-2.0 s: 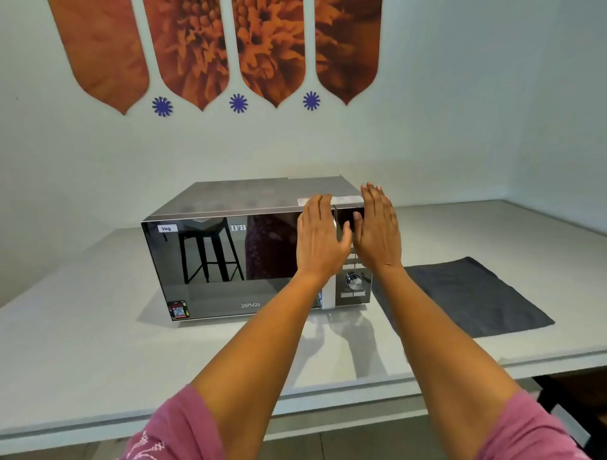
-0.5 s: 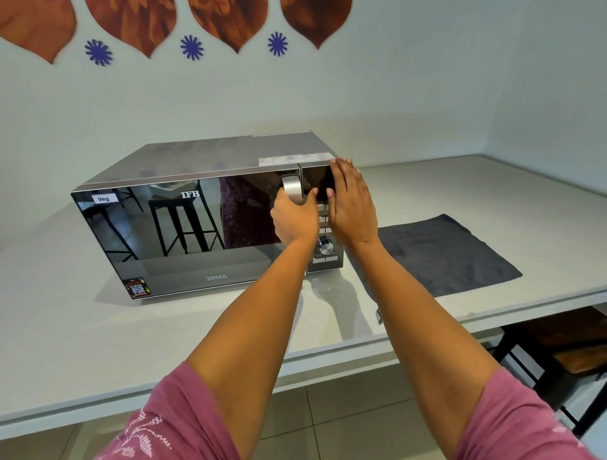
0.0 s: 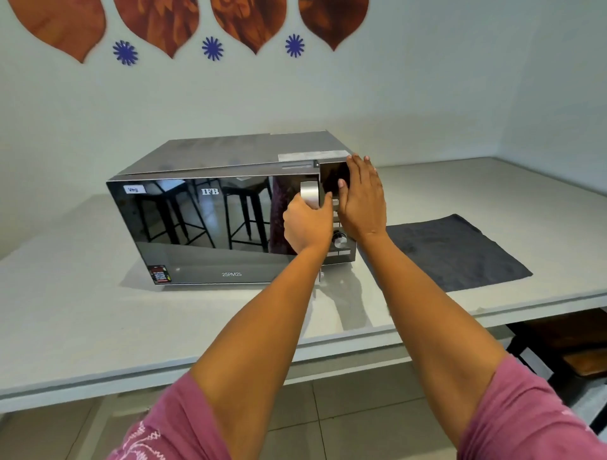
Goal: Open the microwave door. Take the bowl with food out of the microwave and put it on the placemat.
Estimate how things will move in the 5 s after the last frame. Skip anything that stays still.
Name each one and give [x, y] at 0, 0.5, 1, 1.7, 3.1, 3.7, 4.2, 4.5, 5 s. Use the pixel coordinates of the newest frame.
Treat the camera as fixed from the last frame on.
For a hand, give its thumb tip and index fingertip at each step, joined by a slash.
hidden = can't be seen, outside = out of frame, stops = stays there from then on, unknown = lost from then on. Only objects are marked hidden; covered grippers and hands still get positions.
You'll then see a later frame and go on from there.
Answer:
microwave door: [223, 232] [212, 248] [215, 262] [183, 294] [80, 330] [66, 312] [63, 308] stops
left hand: [329, 191]/[319, 211] [264, 149]/[260, 182] [219, 192]/[189, 185] [169, 207]/[140, 183] [84, 213]/[54, 222] [121, 208]/[54, 194] [199, 225]/[169, 212] [212, 217]/[197, 215] [198, 196]/[209, 212]
right hand: [344, 181]/[352, 161] [293, 166]/[284, 170] [257, 201]/[250, 193] [165, 218]/[158, 231] [9, 307]/[18, 317] [139, 286]/[111, 267] [243, 238]/[236, 228] [263, 219]/[258, 218] [272, 189]/[262, 201]

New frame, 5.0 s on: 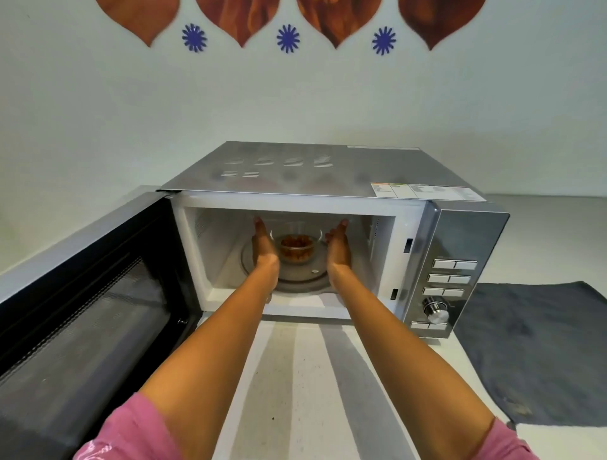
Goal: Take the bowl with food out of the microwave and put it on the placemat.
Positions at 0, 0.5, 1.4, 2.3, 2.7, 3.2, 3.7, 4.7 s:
glass bowl with orange food: [297, 246] [297, 246] [311, 271] [436, 353] [522, 365] [579, 338] [585, 327] [587, 336]
left hand: [254, 218]/[261, 234] [263, 220]/[278, 229] [269, 242]/[280, 243] [395, 318]/[413, 315] [494, 325]/[499, 328] [548, 294]/[547, 303] [555, 287]/[553, 294] [591, 299]/[569, 279]
right hand: [344, 220]/[327, 229] [333, 222]/[313, 232] [354, 248]/[335, 254] [505, 350]/[459, 336] outside/[548, 352] outside/[599, 332] outside/[599, 318] outside

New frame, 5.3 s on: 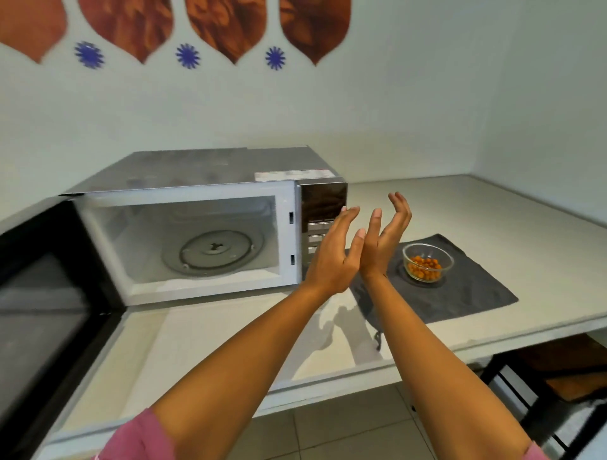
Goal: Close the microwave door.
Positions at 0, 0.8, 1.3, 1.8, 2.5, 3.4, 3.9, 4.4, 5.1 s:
microwave door: [40, 322] [40, 322] [20, 335] [66, 344] [171, 303] [192, 267] [190, 256] [182, 253] [182, 253]
left hand: [360, 231]/[353, 207] [144, 240]/[83, 205] outside outside [177, 220]/[156, 223] [240, 188]/[234, 174] [248, 178]/[229, 160] [252, 176]/[229, 156] [239, 169]/[215, 128]
right hand: [375, 209]/[383, 197] [175, 214]/[176, 189] [1, 256]/outside [49, 197]/[10, 195] [146, 130]/[123, 136] [254, 183]/[273, 180] [262, 170]/[284, 146] [264, 168]/[286, 143] [256, 151]/[280, 118]

